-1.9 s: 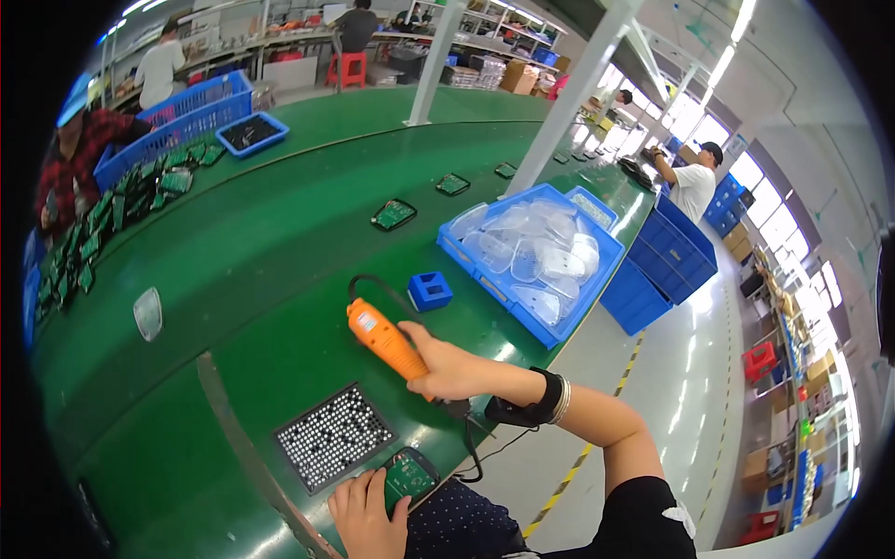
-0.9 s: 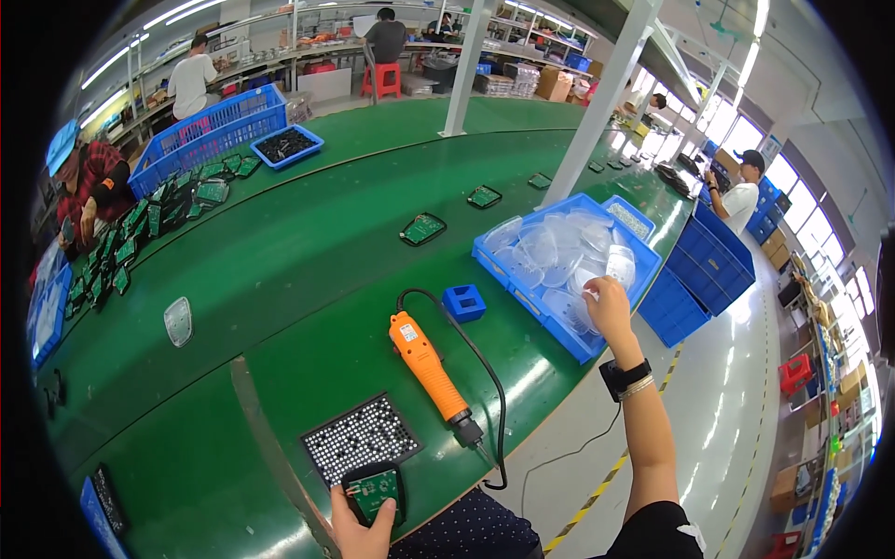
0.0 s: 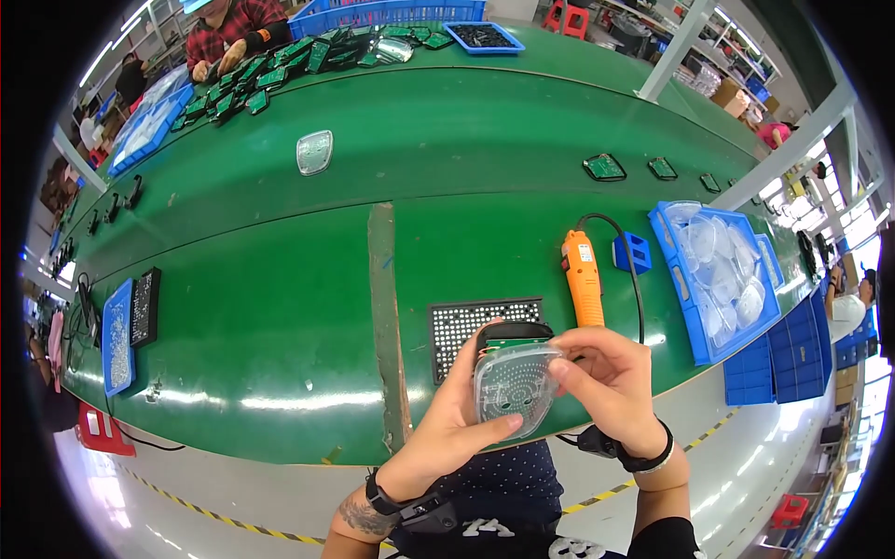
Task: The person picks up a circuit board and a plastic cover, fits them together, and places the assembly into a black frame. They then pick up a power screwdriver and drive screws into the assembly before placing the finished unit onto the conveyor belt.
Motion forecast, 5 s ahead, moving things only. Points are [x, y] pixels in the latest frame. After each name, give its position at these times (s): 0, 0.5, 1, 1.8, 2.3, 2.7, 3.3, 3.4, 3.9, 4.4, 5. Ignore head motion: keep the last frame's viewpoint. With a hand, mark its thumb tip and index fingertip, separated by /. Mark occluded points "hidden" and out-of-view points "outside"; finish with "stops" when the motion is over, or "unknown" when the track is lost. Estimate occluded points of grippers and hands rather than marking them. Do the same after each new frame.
orange power screwdriver: [585, 286] [585, 286] [585, 286] [591, 299] [660, 312] [720, 272] [640, 314] [638, 309] [622, 312] [596, 430] [561, 445]
circuit board in black frame: [512, 366] [511, 370] [501, 390] [402, 124] [402, 124] [402, 124] [402, 124] [402, 124] hidden hidden hidden
clear plastic cover: [516, 391] [514, 374] [501, 390] [402, 123] [402, 123] [402, 123] [402, 123] [402, 123] hidden hidden hidden
circuit board in black frame: [604, 168] [604, 168] [604, 168] [604, 168] [593, 166] [529, 277] [494, 419] stops
left hand: [523, 414]/[499, 323] [508, 392]/[500, 334] [504, 411]/[499, 360] [458, 131]/[429, 100] [592, 186]/[588, 160] [497, 326]/[508, 293] [491, 454]/[494, 429] [490, 453]/[495, 430] [490, 450]/[497, 428] [486, 451]/[493, 426] [484, 443]/[490, 423]
right hand: [555, 365]/[551, 345] [557, 349]/[556, 318] [535, 362]/[530, 343] [581, 342]/[609, 288] [645, 356]/[638, 295] [708, 262]/[709, 226] [641, 299]/[663, 258] [644, 293]/[665, 250] [638, 294]/[648, 263] [652, 479]/[722, 401] [594, 521]/[658, 475]

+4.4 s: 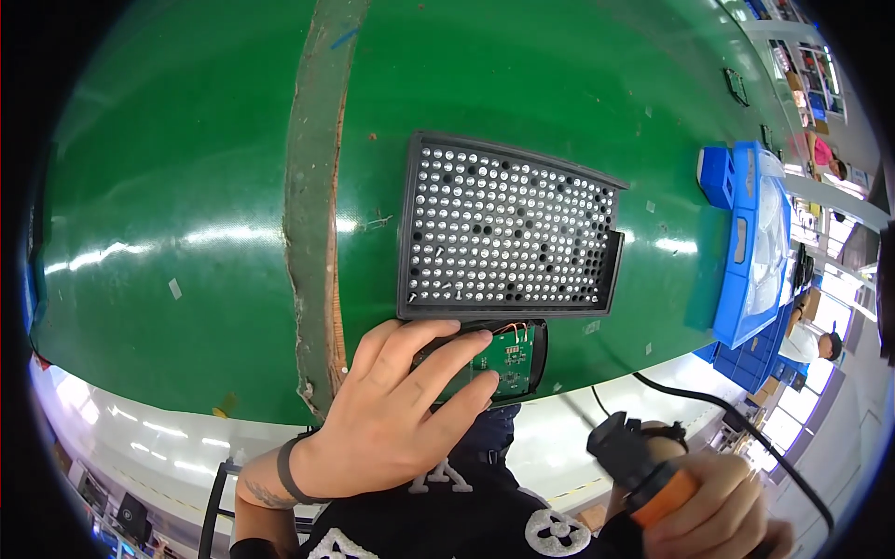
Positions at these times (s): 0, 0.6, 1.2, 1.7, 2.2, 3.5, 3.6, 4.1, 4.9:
orange power screwdriver: [678, 506] [620, 506] [621, 504] [624, 503] [621, 504] [769, 382] [767, 381] [763, 375] [653, 479]
circuit board in black frame: [487, 363] [496, 363] [496, 364] hidden hidden [522, 361] [518, 361] [529, 362] [537, 362]

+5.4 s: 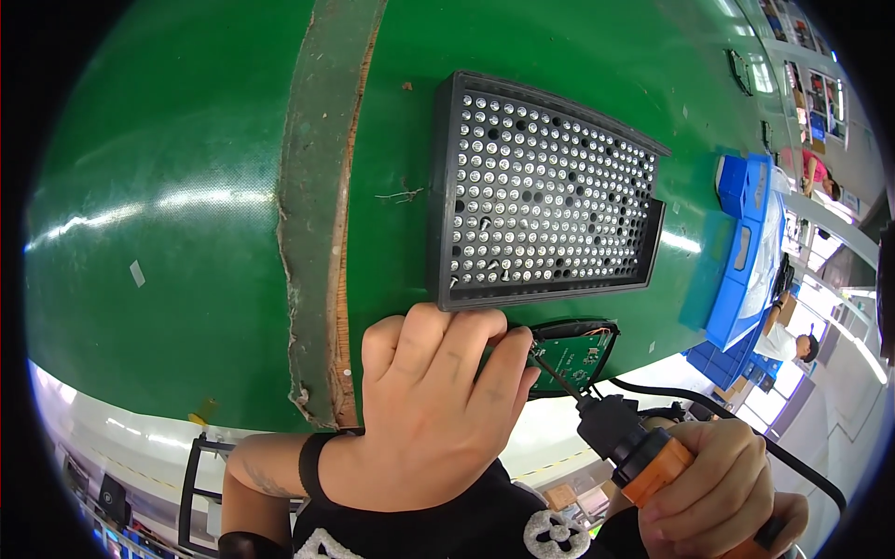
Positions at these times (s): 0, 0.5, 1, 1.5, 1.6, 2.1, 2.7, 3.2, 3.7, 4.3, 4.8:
orange power screwdriver: [681, 489] [681, 488] [676, 497] [771, 501] [767, 510] [819, 478] [751, 247] stops
circuit board in black frame: [550, 359] [549, 358] [548, 359] [557, 355] [565, 356] [592, 383] [556, 348] [564, 375] [613, 466] [600, 435] [574, 410]
clear plastic cover: hidden hidden hidden hidden hidden hidden hidden [819, 192] [593, 458] [577, 406] [557, 390]
left hand: [511, 378]/[524, 341] [510, 379]/[523, 339] [508, 373]/[522, 336] [521, 382]/[552, 344] [534, 379]/[569, 344] [546, 337]/[599, 285] [528, 373]/[566, 320] [602, 360]/[594, 266] [637, 469]/[679, 343] [586, 464]/[637, 314] [573, 445]/[604, 330]

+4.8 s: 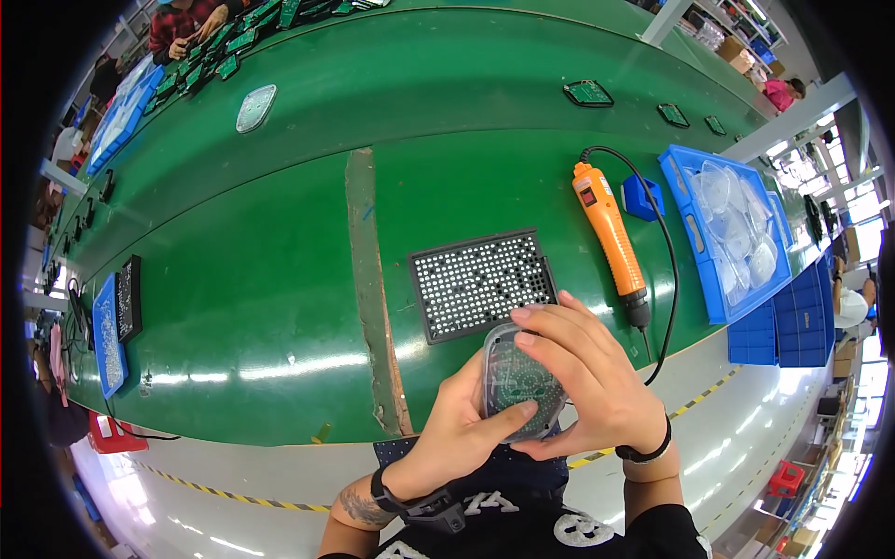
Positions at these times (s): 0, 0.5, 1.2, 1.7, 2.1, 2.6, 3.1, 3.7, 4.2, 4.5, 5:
orange power screwdriver: [610, 238] [610, 238] [610, 238] [614, 236] [783, 279] [784, 338] [799, 282] [634, 230] [638, 256] stops
circuit board in black frame: [523, 383] [516, 392] [486, 320] [370, 85] [370, 85] [370, 85] [370, 85] [370, 85] hidden hidden hidden
clear plastic cover: [523, 383] [516, 392] [485, 318] [370, 84] [370, 84] [370, 84] [370, 84] [370, 84] hidden hidden hidden
circuit board in black frame: [587, 94] [587, 94] [587, 94] [587, 94] [584, 87] [575, 86] [559, 148] [496, 373] [511, 383] stops
left hand: [532, 406]/[525, 334] [526, 404]/[519, 352] [495, 312]/[475, 266] [495, 86]/[474, 55] [576, 118]/[560, 79] [577, 121]/[565, 87] [543, 211]/[536, 177] [489, 416]/[487, 383] stops
right hand: [528, 434]/[515, 337] [520, 430]/[513, 344] [596, 320]/[599, 279] [610, 280]/[614, 232] [771, 324]/[758, 265] [799, 353]/[797, 302] [823, 289]/[824, 238] [656, 221]/[662, 207] [661, 228]/[701, 145] [660, 226]/[694, 139] [661, 227]/[678, 149]

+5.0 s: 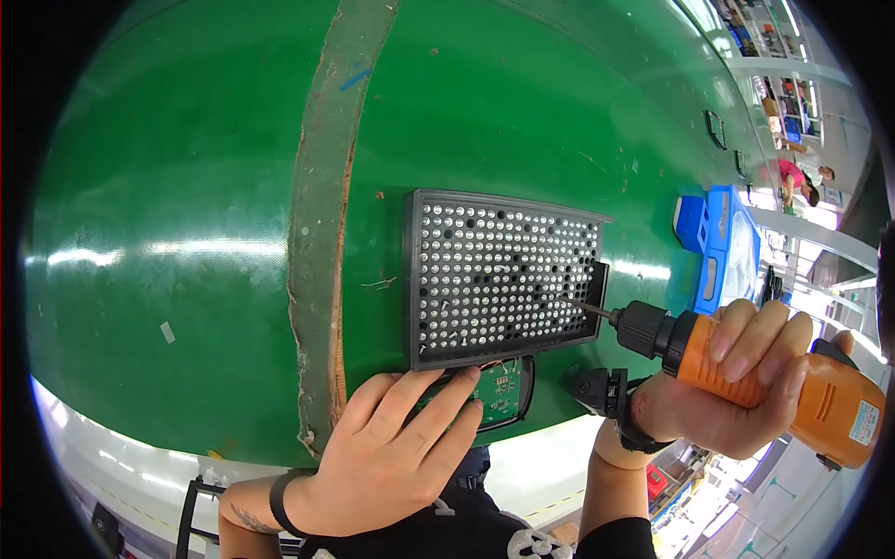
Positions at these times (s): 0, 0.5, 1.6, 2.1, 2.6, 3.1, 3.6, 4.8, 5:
orange power screwdriver: [755, 375] [669, 510] [608, 512] [611, 514] [616, 525] [753, 431] [733, 418] [596, 504] [600, 504]
circuit board in black frame: [485, 394] [485, 389] [484, 391] [474, 391] [463, 390] [477, 393] [483, 394] [510, 397] [510, 396]
right hand: [803, 383]/[850, 318] outside/[766, 549] outside outside outside [777, 433]/[753, 442] [781, 423]/[748, 422] outside/[770, 542] outside/[777, 536]

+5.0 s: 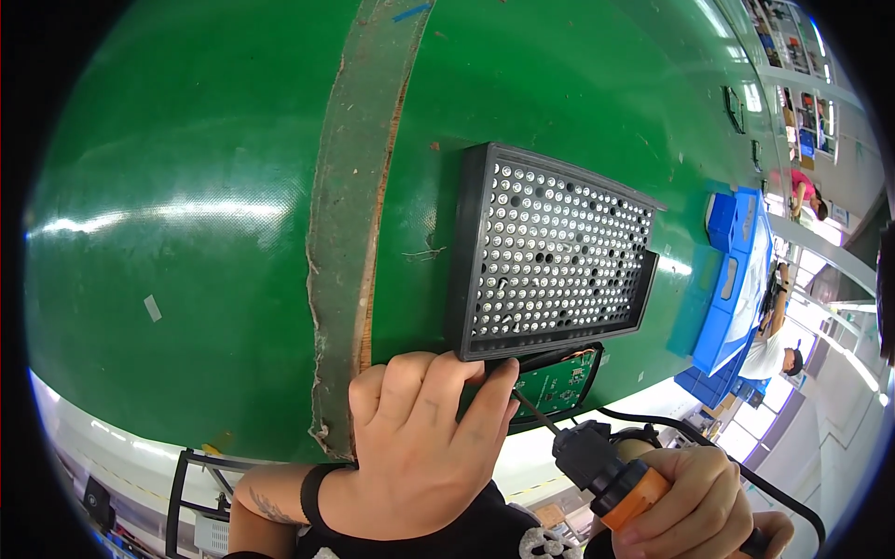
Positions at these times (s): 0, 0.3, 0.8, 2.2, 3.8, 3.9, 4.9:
orange power screwdriver: [647, 510] [646, 509] [640, 522] [725, 312] [725, 312] [725, 312] [709, 296]
circuit board in black frame: [540, 387] [539, 386] [538, 389] [466, 341] [519, 418] [520, 411] hidden
clear plastic cover: hidden hidden hidden [757, 283] [519, 418] [521, 411] hidden

